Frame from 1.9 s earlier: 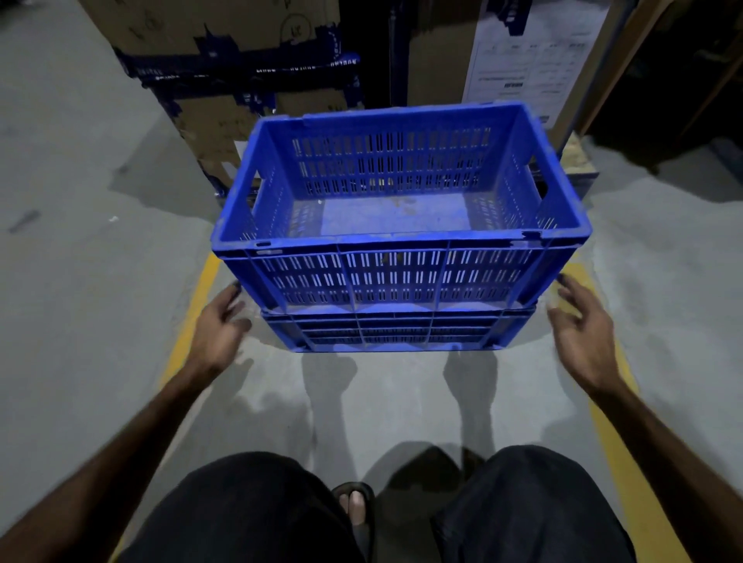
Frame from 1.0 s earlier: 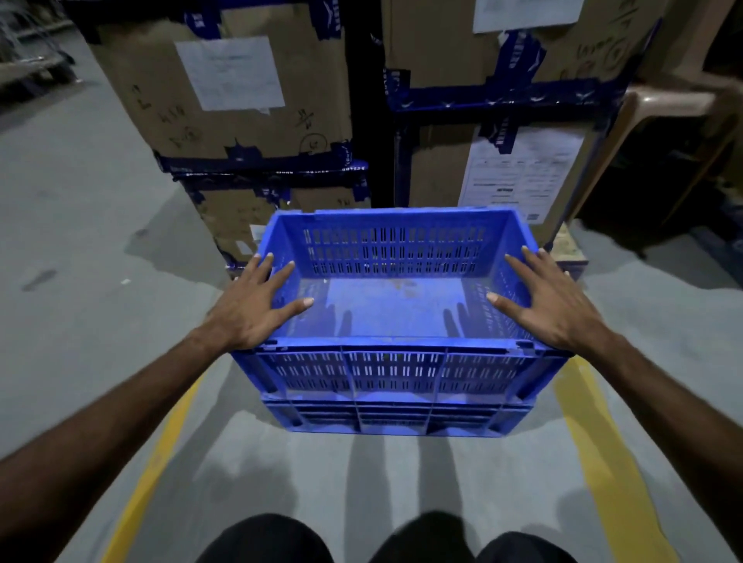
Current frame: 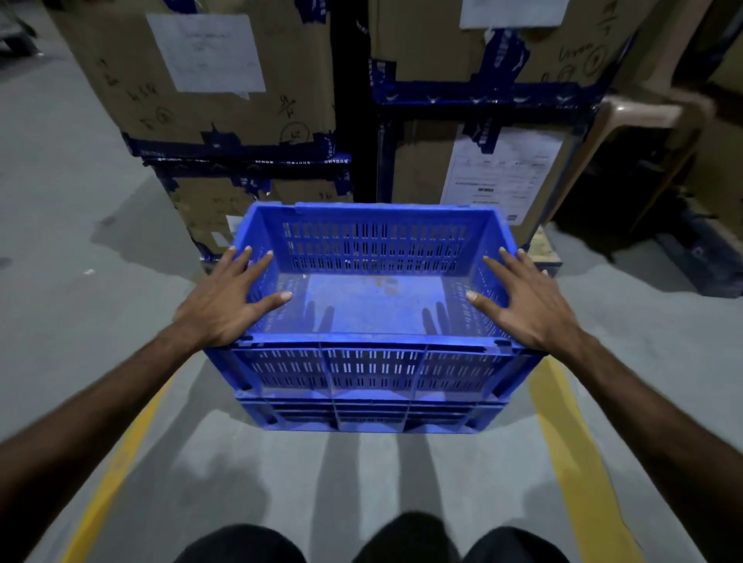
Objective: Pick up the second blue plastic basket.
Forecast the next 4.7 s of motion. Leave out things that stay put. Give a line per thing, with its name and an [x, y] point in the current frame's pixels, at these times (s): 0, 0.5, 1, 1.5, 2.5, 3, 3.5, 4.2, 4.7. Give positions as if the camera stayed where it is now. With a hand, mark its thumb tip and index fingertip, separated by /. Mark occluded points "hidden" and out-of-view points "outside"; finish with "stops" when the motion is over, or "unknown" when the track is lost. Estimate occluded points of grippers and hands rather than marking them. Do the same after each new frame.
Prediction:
left hand: [288, 293]/[269, 251] [335, 260]/[323, 220] [380, 247]/[376, 198] [377, 251]/[374, 200] [374, 253]/[376, 197] [349, 269]/[346, 214] unknown
right hand: [469, 291]/[489, 256] [380, 303]/[388, 277] [338, 314]/[356, 306] [338, 317]/[358, 316] [338, 317]/[362, 319] [356, 313]/[379, 302] unknown

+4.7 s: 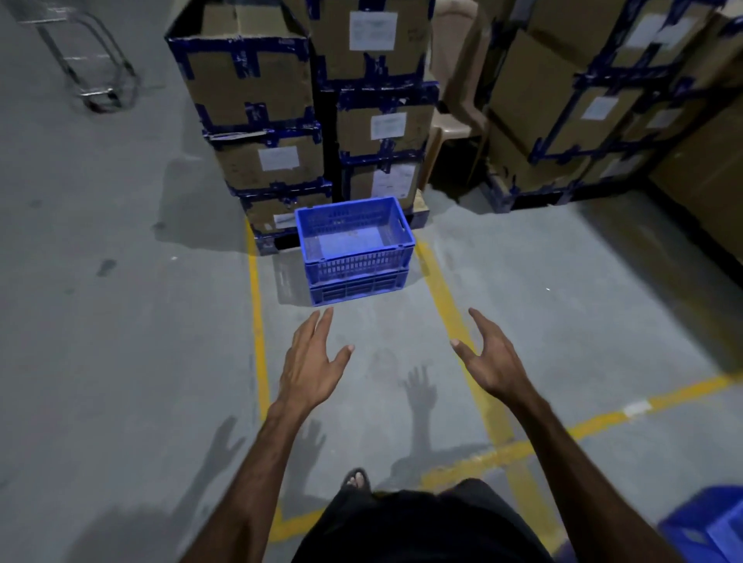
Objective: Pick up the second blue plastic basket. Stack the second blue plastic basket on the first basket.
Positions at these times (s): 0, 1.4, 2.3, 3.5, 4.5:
left hand: [348, 342]/[324, 306] outside outside outside outside/[602, 557]
right hand: [455, 341]/[473, 310] outside outside outside outside

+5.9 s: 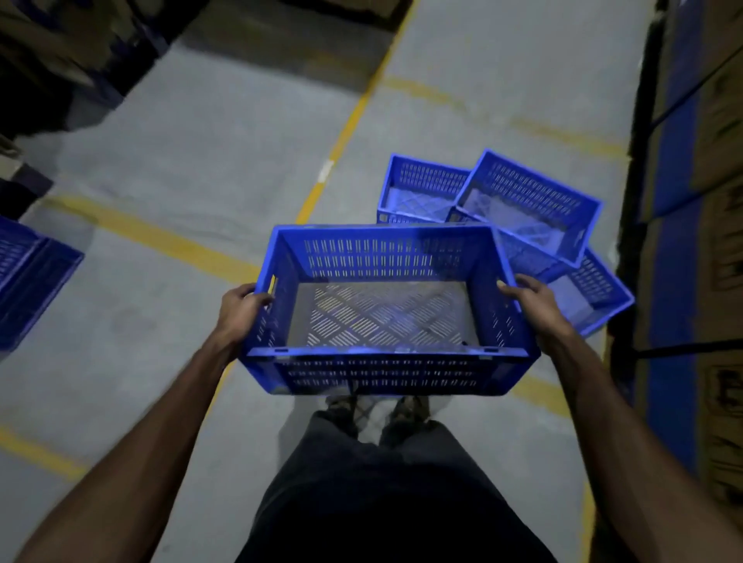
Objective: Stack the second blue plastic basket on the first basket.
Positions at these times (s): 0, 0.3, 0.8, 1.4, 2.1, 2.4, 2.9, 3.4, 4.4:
blue plastic basket with lattice bottom: [389, 309] [389, 303] [345, 285] [155, 316] [17, 348] outside outside outside outside
left hand: [269, 303]/[274, 296] [257, 300]/[262, 291] [205, 318]/[205, 307] outside outside outside outside outside outside
right hand: [496, 287]/[501, 282] [500, 281]/[512, 269] [454, 250]/[460, 229] [228, 236]/[224, 221] [40, 244]/[33, 231] outside outside outside outside

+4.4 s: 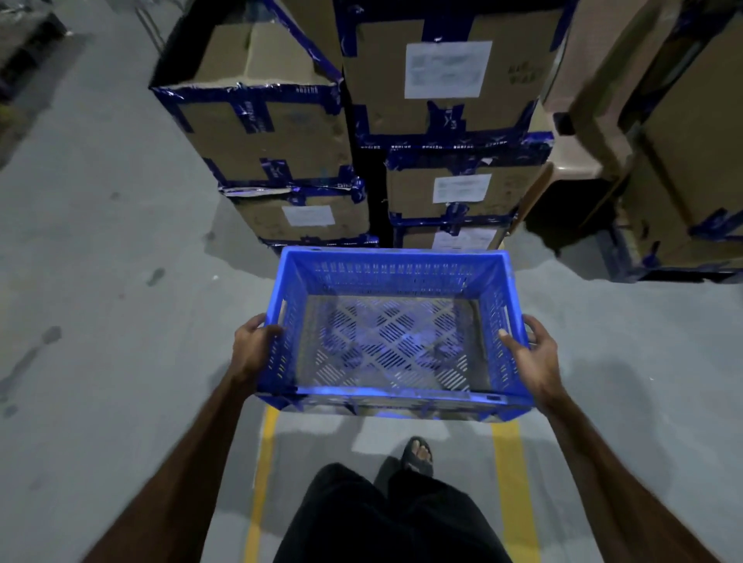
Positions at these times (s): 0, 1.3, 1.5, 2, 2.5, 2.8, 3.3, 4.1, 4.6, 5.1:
blue plastic basket with lattice bottom: [395, 331] [386, 287] [385, 287] [388, 303] [387, 307] [387, 305] [390, 305] stops
left hand: [282, 337]/[285, 327] [321, 294]/[310, 276] [323, 311]/[299, 298] [319, 356]/[297, 336] [326, 352]/[302, 327] [317, 354]/[300, 327] [318, 364]/[307, 332] [327, 377]/[319, 343] [329, 376]/[318, 337] [332, 376]/[327, 339]
right hand: [498, 331]/[513, 321] [449, 310]/[467, 298] [438, 320]/[457, 308] [442, 369]/[466, 352] [430, 371]/[461, 355] [426, 374]/[459, 356] [433, 370]/[462, 348] [451, 360]/[475, 339] [449, 361]/[468, 340] [457, 360]/[471, 340]

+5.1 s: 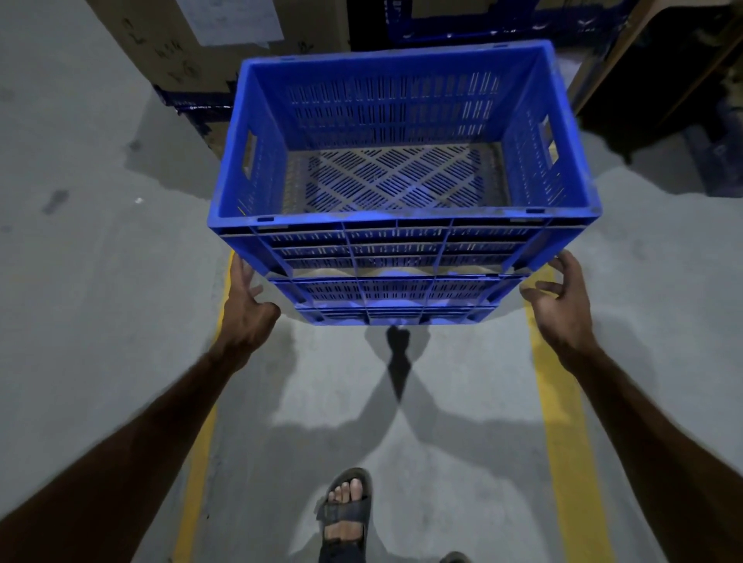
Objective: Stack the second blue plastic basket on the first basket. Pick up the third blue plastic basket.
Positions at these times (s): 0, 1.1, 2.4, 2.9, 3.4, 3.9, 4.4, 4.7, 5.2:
left hand: [275, 319]/[257, 241] [268, 312]/[243, 247] [263, 268]/[237, 203] [254, 288]/[234, 203] [260, 289]/[235, 206] [260, 290]/[235, 205] [293, 196]/[251, 145] [315, 183]/[286, 142] [313, 183]/[289, 139]
right hand: [521, 286]/[550, 245] [532, 289]/[550, 244] [550, 273]/[568, 214] [553, 276]/[574, 208] [553, 282]/[583, 208] [574, 282]/[588, 205] [506, 182]/[539, 132] [489, 165]/[519, 132] [486, 168]/[518, 132]

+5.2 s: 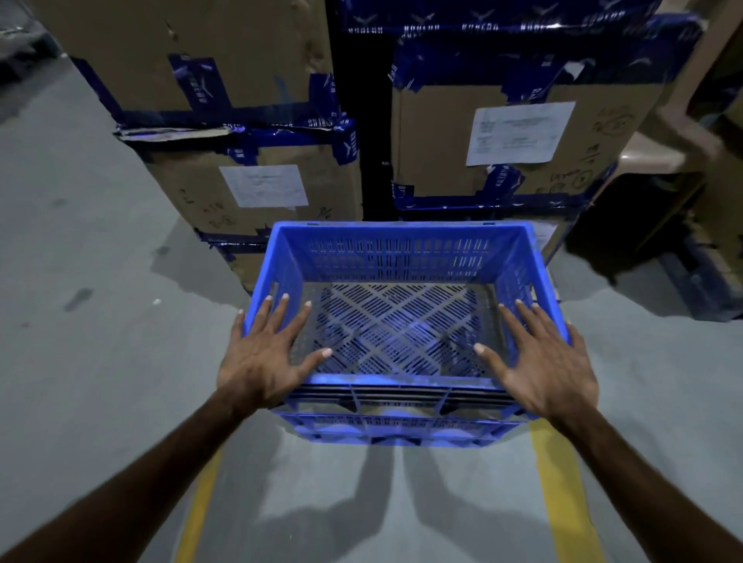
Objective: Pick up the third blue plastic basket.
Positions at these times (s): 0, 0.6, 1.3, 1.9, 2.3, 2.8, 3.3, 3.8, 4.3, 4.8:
left hand: [326, 346]/[307, 298] [331, 340]/[312, 292] [382, 272]/[390, 214] [379, 274]/[388, 214] [379, 275]/[388, 213] [344, 387]/[332, 308] unknown
right hand: [480, 340]/[506, 302] [471, 340]/[496, 309] [388, 338]/[411, 332] [388, 340]/[413, 337] [389, 334]/[413, 343] [460, 393]/[498, 345] unknown

